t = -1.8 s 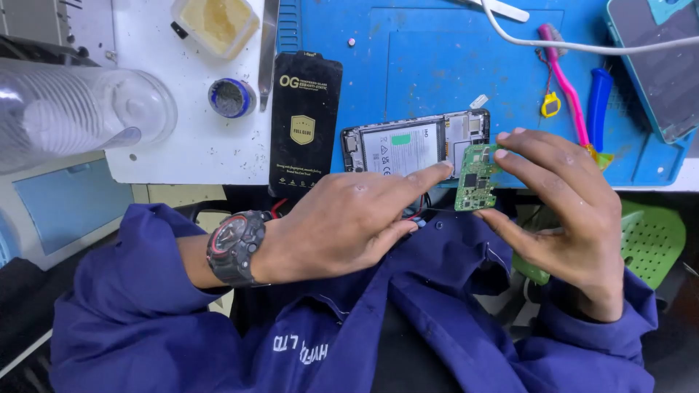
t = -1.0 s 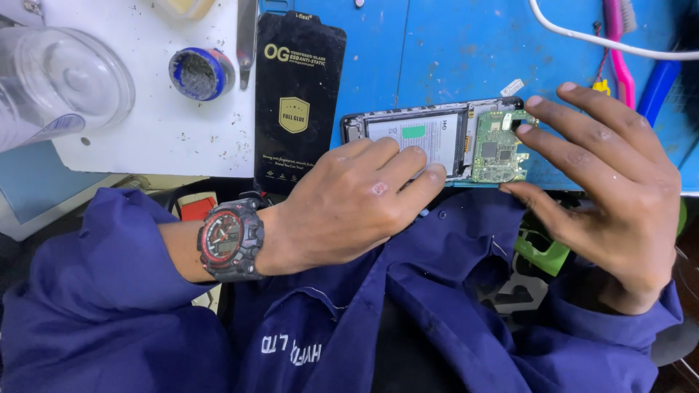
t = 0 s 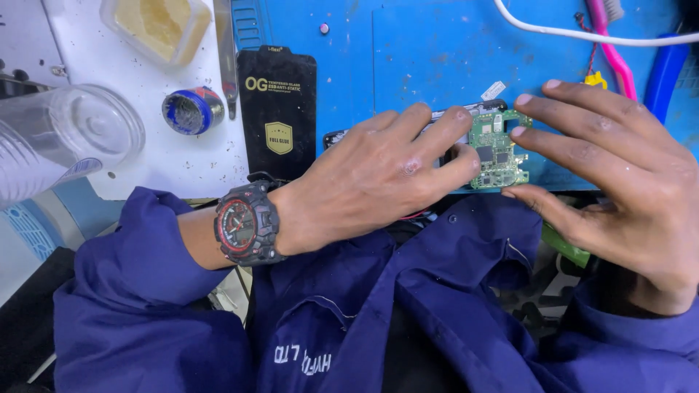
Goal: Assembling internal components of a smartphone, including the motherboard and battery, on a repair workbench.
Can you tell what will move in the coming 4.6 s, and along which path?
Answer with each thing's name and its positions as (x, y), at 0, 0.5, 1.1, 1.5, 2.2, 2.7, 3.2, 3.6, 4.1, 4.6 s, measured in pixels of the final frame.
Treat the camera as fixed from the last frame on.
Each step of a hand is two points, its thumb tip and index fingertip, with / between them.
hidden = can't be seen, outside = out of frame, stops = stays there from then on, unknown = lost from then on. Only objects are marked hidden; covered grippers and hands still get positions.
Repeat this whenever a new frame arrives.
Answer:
green phone motherboard: (498, 150) (484, 145) (483, 145) (481, 145) (487, 141) (484, 140) (487, 143) (484, 135) (491, 140) (475, 155)
open smartphone chassis with battery: (421, 129) (421, 129) (421, 129) (421, 129) (426, 141) (426, 151) (428, 149) (425, 148) (427, 145) (418, 159)
left hand: (438, 134)/(449, 157) (442, 138)/(443, 158) (434, 143)/(445, 158) (430, 143)/(445, 153) (443, 152)/(464, 148) (457, 166)/(479, 150) (463, 162)/(481, 148) (473, 179)/(480, 146) (467, 164)/(478, 146) (352, 174)/(401, 148)
right hand: (506, 193)/(511, 134) (495, 189)/(502, 134) (499, 186)/(499, 134) (491, 188)/(494, 132) (501, 165)/(500, 146) (537, 185)/(510, 164) (562, 179)/(521, 165) (517, 208)/(494, 159) (566, 161)/(538, 170) (501, 179)/(509, 170)

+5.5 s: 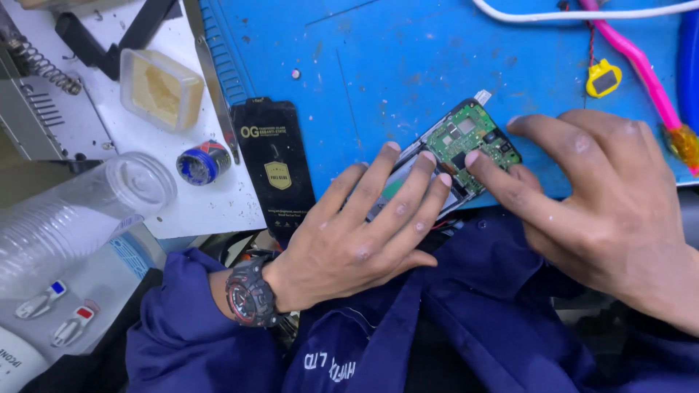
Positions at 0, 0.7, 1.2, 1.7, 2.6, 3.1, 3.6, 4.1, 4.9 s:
green phone motherboard: (470, 146) (474, 143) (475, 142) (473, 141) (472, 146) (471, 145) (473, 142) (473, 153) (460, 218)
open smartphone chassis with battery: (424, 178) (434, 162) (431, 166) (428, 169) (432, 171) (432, 170) (432, 168) (438, 183) (429, 253)
left hand: (447, 259)/(445, 179) (458, 221)/(457, 159) (459, 222)/(459, 162) (453, 209)/(456, 158) (460, 215)/(460, 168) (456, 210)/(457, 166) (458, 199)/(466, 168) (449, 214)/(459, 184) (407, 370)/(333, 269)
right hand: (517, 164)/(475, 154) (502, 191)/(474, 160) (500, 188)/(473, 158) (499, 194)/(472, 161) (500, 191)/(474, 157) (496, 191)/(474, 155) (501, 183)/(476, 156) (537, 191)/(501, 165) (468, 272)/(456, 203)

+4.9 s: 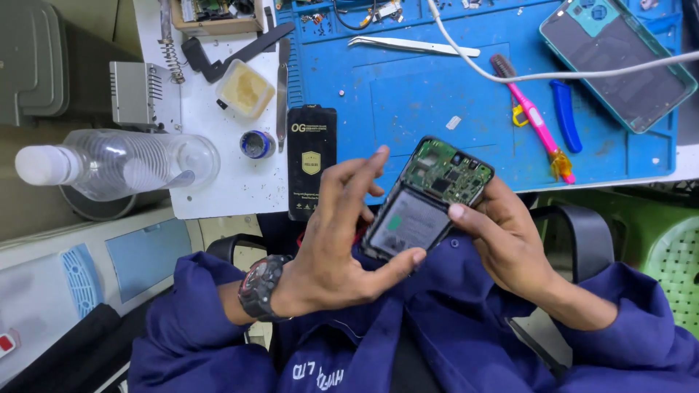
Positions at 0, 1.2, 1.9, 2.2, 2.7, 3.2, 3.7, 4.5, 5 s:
green phone motherboard: (448, 172) hidden hidden (420, 211) (411, 206) (422, 213) stops
open smartphone chassis with battery: (426, 204) (413, 221) (415, 224) (411, 214) (405, 223) (416, 218) (413, 207) (412, 214) (413, 214)
left hand: (418, 253)/(381, 154) (383, 210)/(388, 207) (381, 214)/(381, 210) (386, 214)/(385, 201) (383, 197)/(397, 184) (391, 212)/(406, 183) (376, 202)/(399, 179) (385, 210)/(397, 181) (393, 217)/(405, 183)
right hand: (455, 208)/(444, 169) (414, 238)/(416, 227) (408, 240)/(414, 246) (414, 235)/(420, 221) (418, 238)/(422, 219) (423, 242)/(427, 221) (415, 237)/(423, 221) (422, 236)/(427, 218) (415, 230)/(422, 219)

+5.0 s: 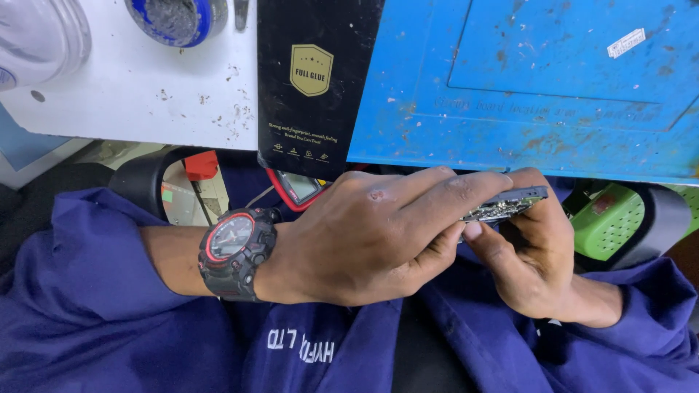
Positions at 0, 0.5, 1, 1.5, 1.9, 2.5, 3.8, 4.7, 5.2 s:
green phone motherboard: (501, 210) (488, 203) (491, 209) (477, 187) (485, 187) (495, 182) (456, 209) (459, 214) (456, 215)
open smartphone chassis with battery: (488, 214) (479, 208) (482, 213) (473, 214) (482, 215) (491, 211) (487, 236) stops
left hand: (457, 217)/(512, 181) (450, 210)/(497, 174) (460, 223)/(502, 180) (471, 221)/(506, 151) (478, 208)/(512, 144) (510, 222)/(504, 212) (475, 225)/(527, 124) (473, 231)/(529, 125) (470, 232)/(522, 125)
right hand: (475, 227)/(488, 207) (470, 220)/(479, 200) (474, 223)/(481, 203) (480, 227)/(502, 188) (479, 232)/(501, 177) (487, 233)/(504, 180) (481, 242)/(487, 143) (484, 247)/(485, 155) (483, 251)/(482, 157)

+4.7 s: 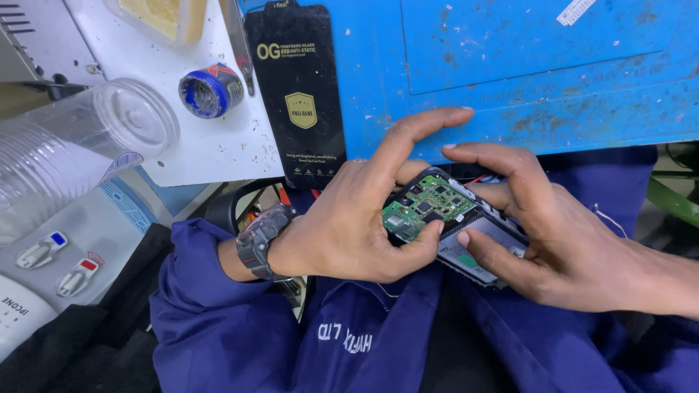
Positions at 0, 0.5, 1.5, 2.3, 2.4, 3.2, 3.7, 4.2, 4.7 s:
green phone motherboard: (427, 205) (425, 206) (426, 206) (426, 207) (427, 211) (427, 211) (426, 211) (453, 10) outside
open smartphone chassis with battery: (459, 226) (457, 227) (457, 228) (457, 228) (458, 231) (457, 231) (459, 233) (472, 100) (439, 91)
left hand: (443, 219)/(465, 116) (442, 220)/(459, 117) (446, 221)/(469, 127) (448, 223)/(469, 146) (448, 226)/(469, 149) (449, 232)/(470, 145) (445, 232)/(474, 142) (461, 275)/(419, 171) (393, 193)/(383, 197)
right hand: (465, 234)/(448, 149) (464, 237)/(446, 151) (465, 236)/(447, 150) (463, 240)/(443, 161) (465, 243)/(446, 160) (468, 242)/(449, 157) (465, 244)/(447, 155) (463, 115)/outside (452, 110)/outside

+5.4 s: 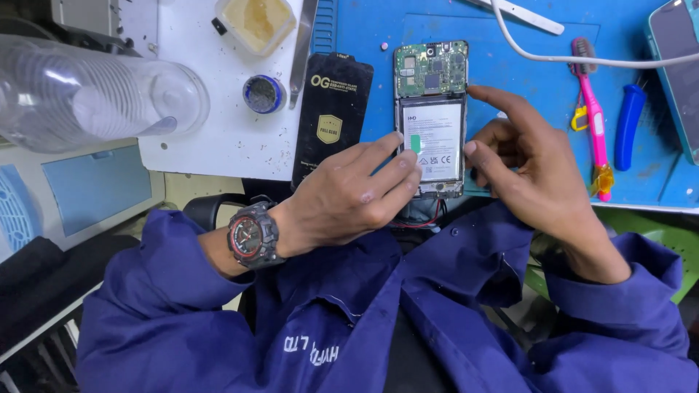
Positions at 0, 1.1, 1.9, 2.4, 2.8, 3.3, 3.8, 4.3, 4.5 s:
left hand: (413, 170)/(411, 170) (405, 169)/(409, 168) (411, 202)/(409, 168) (419, 265)/(426, 242) (412, 264)/(418, 238) (421, 251)/(428, 226) (402, 240)/(416, 214) (396, 235)/(410, 207) (395, 235)/(410, 207)
right hand: (469, 146)/(468, 89) (476, 194)/(455, 179) (506, 201)/(493, 182) outside (480, 6)/outside outside outside outside outside

